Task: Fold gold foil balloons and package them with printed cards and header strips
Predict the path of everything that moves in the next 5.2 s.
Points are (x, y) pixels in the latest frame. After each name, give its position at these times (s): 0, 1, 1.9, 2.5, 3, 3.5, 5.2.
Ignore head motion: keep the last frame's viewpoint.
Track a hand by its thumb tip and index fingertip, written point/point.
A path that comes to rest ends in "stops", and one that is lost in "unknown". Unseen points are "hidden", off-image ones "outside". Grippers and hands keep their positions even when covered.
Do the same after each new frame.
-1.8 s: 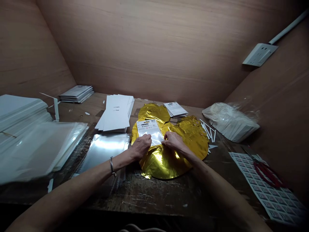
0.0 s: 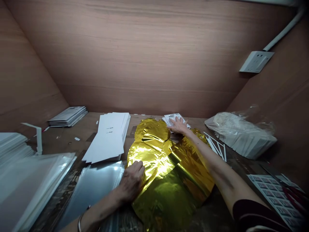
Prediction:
clear packet with printed card: (175, 121) (174, 134) stops
gold foil balloon: (167, 168) (165, 165) (159, 161) (150, 160) (149, 162) (152, 158) (145, 161)
left hand: (139, 174)/(143, 178) (163, 217)/(171, 202) (160, 229)/(161, 184) (138, 180)/(139, 170) (139, 199)/(140, 193) (137, 170)/(139, 169) outside
right hand: (168, 127)/(170, 119) (184, 195)/(177, 183) (175, 130)/(175, 132) (156, 147)/(149, 140) (155, 170)/(149, 163) (153, 173)/(144, 151) unknown

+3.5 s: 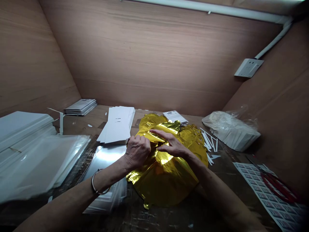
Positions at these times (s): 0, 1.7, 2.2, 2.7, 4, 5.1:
gold foil balloon: (154, 145) (147, 147) (148, 151) (149, 152) (153, 145) (155, 147)
left hand: (143, 145)/(144, 146) (141, 188)/(140, 190) (141, 199)/(139, 201) (144, 205)/(142, 199) (152, 192)/(150, 188) unknown

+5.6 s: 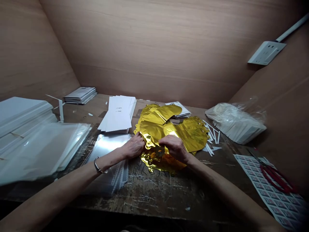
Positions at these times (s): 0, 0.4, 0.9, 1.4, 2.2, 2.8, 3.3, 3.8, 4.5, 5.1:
gold foil balloon: (154, 141) (153, 140) (152, 141) (153, 141) (154, 141) (153, 139) (152, 142) (153, 140) (151, 136) (151, 134)
left hand: (145, 146)/(145, 147) (145, 135)/(149, 133) (156, 139)/(159, 140) (151, 129)/(153, 123) (140, 120)/(146, 119) unknown
right hand: (165, 144)/(159, 145) (163, 152)/(158, 154) (161, 153)/(155, 151) (155, 134)/(158, 134) (169, 142)/(165, 129) (163, 127)/(161, 124) (156, 138)/(156, 133) (171, 143)/(161, 134) (158, 136)/(157, 136) (158, 135)/(159, 133)

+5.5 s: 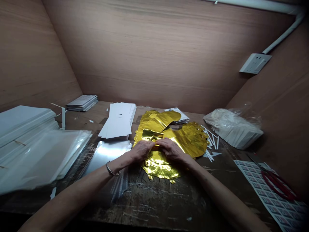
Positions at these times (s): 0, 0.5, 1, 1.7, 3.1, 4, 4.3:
gold foil balloon: (153, 140) (154, 137) (153, 135) (160, 124) (154, 135) (150, 132) (150, 133)
left hand: (149, 150)/(154, 147) (149, 134)/(148, 134) (147, 133)/(147, 132) unknown
right hand: (161, 148)/(155, 145) (159, 135)/(159, 136) (158, 136)/(158, 134) (167, 122)/(165, 123) (158, 131)/(158, 133) stops

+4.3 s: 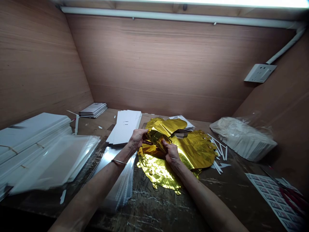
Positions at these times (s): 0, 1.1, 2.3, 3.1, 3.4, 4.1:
gold foil balloon: (155, 140) (155, 151) (157, 148) (156, 148) (157, 145) (157, 148)
left hand: (149, 131)/(150, 133) (154, 145)/(152, 143) (155, 144)/(154, 140) (152, 144)/(153, 139) (151, 144)/(154, 142) (149, 150)/(149, 152)
right hand: (163, 140)/(162, 141) (160, 158)/(154, 153) (167, 135)/(169, 141) (161, 142)/(165, 142) (162, 144)/(164, 143) (166, 148)/(164, 152)

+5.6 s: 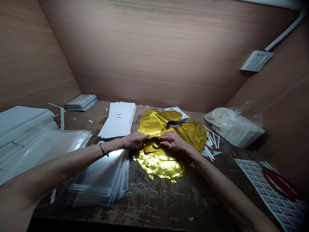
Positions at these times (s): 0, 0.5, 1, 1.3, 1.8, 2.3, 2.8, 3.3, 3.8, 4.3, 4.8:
gold foil balloon: (153, 141) (156, 137) (157, 140) (158, 143) (155, 144) (159, 146) (153, 147) (145, 149) (149, 149) (151, 148) (151, 143)
left hand: (145, 144)/(151, 140) (163, 145)/(160, 138) (164, 153)/(166, 144) (164, 152)/(169, 143) (161, 150)/(159, 149) (151, 151)/(152, 154) (151, 156)/(156, 154) (137, 152)/(136, 148) (149, 149)/(146, 138) (151, 157)/(153, 157) (147, 147)/(150, 144)
right hand: (162, 144)/(159, 138) (163, 134)/(163, 137) (166, 144)/(168, 142) (165, 148)/(169, 145) (162, 146)/(167, 146) (169, 155)/(163, 146) (159, 157)/(154, 157) (158, 157)/(154, 159) (157, 157)/(153, 157) (157, 153)/(154, 152) (153, 146)/(154, 144)

